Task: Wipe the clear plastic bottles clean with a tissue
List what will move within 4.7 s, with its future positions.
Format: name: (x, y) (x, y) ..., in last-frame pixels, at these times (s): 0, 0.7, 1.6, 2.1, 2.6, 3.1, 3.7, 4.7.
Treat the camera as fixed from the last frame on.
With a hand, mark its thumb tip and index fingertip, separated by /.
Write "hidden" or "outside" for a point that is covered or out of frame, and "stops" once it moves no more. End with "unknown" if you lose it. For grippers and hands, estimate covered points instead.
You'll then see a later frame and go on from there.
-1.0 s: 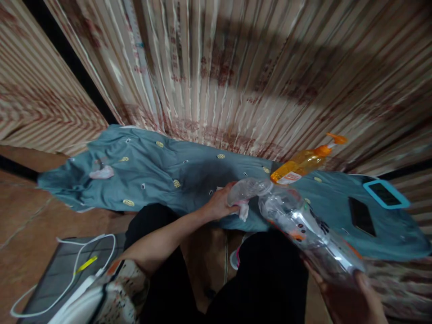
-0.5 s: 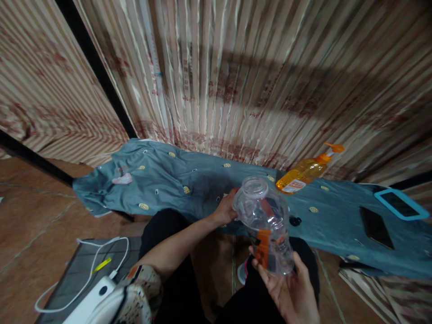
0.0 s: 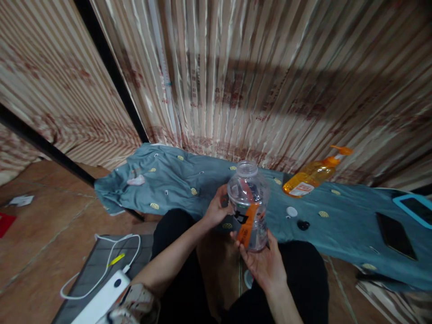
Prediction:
large clear plastic bottle with orange label: (248, 209) (211, 170) stops
black bottle cap: (303, 225) (303, 225) (303, 225) (303, 225) (306, 223) (296, 205) (265, 181) (260, 182)
left hand: (239, 206)/(232, 186) (221, 187)/(207, 174) (219, 185)/(205, 167) (206, 188)/(207, 180) (217, 193)/(215, 189) (257, 211)/(249, 189) (256, 213)/(253, 197) (256, 213)/(253, 196)
right hand: (262, 228)/(242, 227) (228, 221)/(218, 222) (304, 228)/(313, 221) (300, 222)/(308, 220) (298, 224)/(304, 221) (289, 208)/(292, 202) (269, 191)/(260, 183) (258, 192)/(265, 187)

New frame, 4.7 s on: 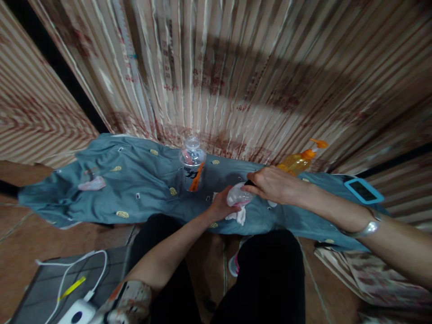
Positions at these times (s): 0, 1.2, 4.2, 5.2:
white tissue: (237, 215) (237, 215) (250, 194) (246, 206)
left hand: (242, 210)/(238, 193) (241, 209)/(237, 192) (242, 201)/(239, 195) (238, 208)/(235, 194)
right hand: (245, 190)/(250, 184) (246, 191)/(250, 184) (228, 216)/(229, 201) (241, 193)/(239, 190)

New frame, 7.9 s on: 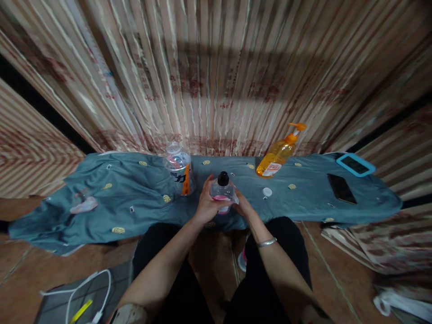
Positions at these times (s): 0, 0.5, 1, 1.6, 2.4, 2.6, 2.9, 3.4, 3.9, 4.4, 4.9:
small clear bottle with pink label: (222, 193) (219, 193) (228, 195) (225, 195) (234, 182) (259, 176) (277, 173) (286, 174) (281, 174) stops
black bottle cap: (223, 178) (218, 173) (233, 181) (227, 178) (234, 159) (262, 157) (282, 156) (302, 157) (295, 155) (290, 157) (292, 160)
white tissue: (233, 199) hidden hidden (235, 208) (226, 207) stops
left hand: (232, 202)/(220, 181) (229, 196)/(216, 179) (236, 204)/(224, 181) (234, 202)/(224, 183) (246, 182)/(230, 167) (266, 183)/(253, 166) (286, 180)/(272, 161) (270, 195)/(271, 180) (267, 196)/(267, 182) (268, 199)/(268, 182) (271, 201)/(267, 181)

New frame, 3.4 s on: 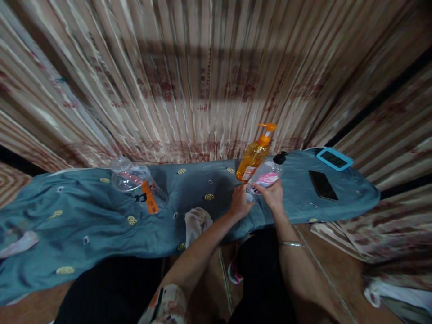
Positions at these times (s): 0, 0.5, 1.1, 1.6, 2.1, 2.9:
black bottle cap: (279, 158) (272, 157) (268, 160) (270, 163) stops
left hand: (251, 203)/(251, 185) (248, 203)/(247, 187) (249, 206)/(248, 188) (252, 208)/(246, 187) (211, 218)/(204, 197) (162, 192)/(120, 176)
right hand: (262, 178)/(267, 178) (256, 179)/(259, 178) (256, 179)/(259, 179) (255, 182)/(257, 180) (249, 206)/(256, 196) (241, 204)/(247, 198)

